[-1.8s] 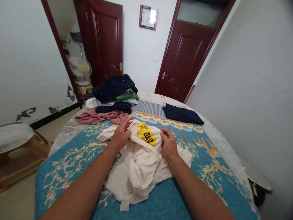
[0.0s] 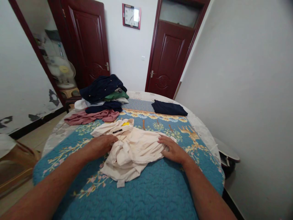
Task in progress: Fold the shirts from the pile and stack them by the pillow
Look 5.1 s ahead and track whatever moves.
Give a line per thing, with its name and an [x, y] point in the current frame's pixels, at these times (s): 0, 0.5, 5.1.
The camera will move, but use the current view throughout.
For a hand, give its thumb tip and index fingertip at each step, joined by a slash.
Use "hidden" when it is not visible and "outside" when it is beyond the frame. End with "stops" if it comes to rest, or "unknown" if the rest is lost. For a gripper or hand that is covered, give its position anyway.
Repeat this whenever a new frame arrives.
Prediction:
cream T-shirt with yellow print: [134, 149] [130, 149] [141, 135]
left hand: [113, 146]/[118, 147] [101, 147]/[100, 144] unknown
right hand: [164, 152]/[159, 141] [169, 139]/[167, 138] [178, 135]/[179, 139]

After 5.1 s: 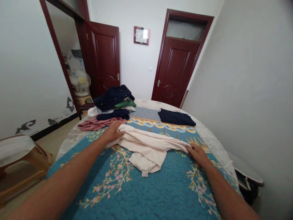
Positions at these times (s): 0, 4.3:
cream T-shirt with yellow print: [147, 145] [159, 143]
right hand: [187, 147]/[188, 152] [196, 151]/[194, 147]

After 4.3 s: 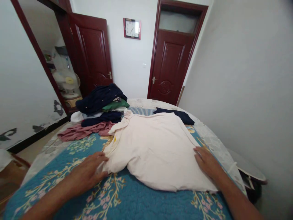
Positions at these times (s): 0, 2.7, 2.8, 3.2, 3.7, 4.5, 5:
cream T-shirt with yellow print: [156, 150] [145, 159] [145, 157] [143, 160] [143, 157] [144, 158] [140, 155]
left hand: [105, 172]/[108, 161] [126, 141]/[128, 138] unknown
right hand: [197, 155]/[194, 150] [180, 144]/[178, 139] [178, 145]/[177, 139] [178, 146]/[177, 140] [178, 146]/[177, 141] [179, 145]/[180, 139] [189, 142]/[190, 144]

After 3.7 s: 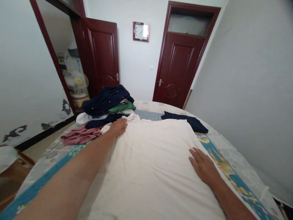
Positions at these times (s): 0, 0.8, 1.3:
left hand: [127, 124]/[128, 121] [126, 153]/[130, 143] [116, 168]/[120, 156]
right hand: [191, 158]/[190, 151] [193, 157]/[193, 149] [205, 155]/[205, 156]

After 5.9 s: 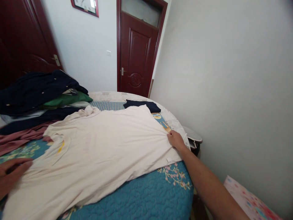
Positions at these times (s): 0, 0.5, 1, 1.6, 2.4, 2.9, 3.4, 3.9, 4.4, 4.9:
cream T-shirt with yellow print: [106, 145] [104, 148] [109, 150] [115, 152] [120, 151] [116, 153] [116, 154] [114, 155] [114, 155] [107, 166]
right hand: [169, 134]/[169, 136] [174, 142]/[172, 138] [175, 146]/[173, 141] [180, 144]/[179, 143] [180, 148]/[179, 146] [180, 148]/[180, 147] [181, 148]/[181, 147] [180, 148]/[181, 146] [183, 149]/[182, 147] unknown

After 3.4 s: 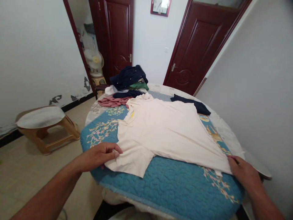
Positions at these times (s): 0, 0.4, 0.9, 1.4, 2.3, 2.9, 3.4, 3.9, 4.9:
left hand: [120, 154]/[121, 157] [117, 152]/[118, 149] [121, 170]/[125, 169] [119, 185]/[128, 177] [123, 190]/[125, 176] [125, 196]/[122, 197] [122, 185]/[134, 184] [122, 174]/[130, 171] [125, 175]/[137, 172]

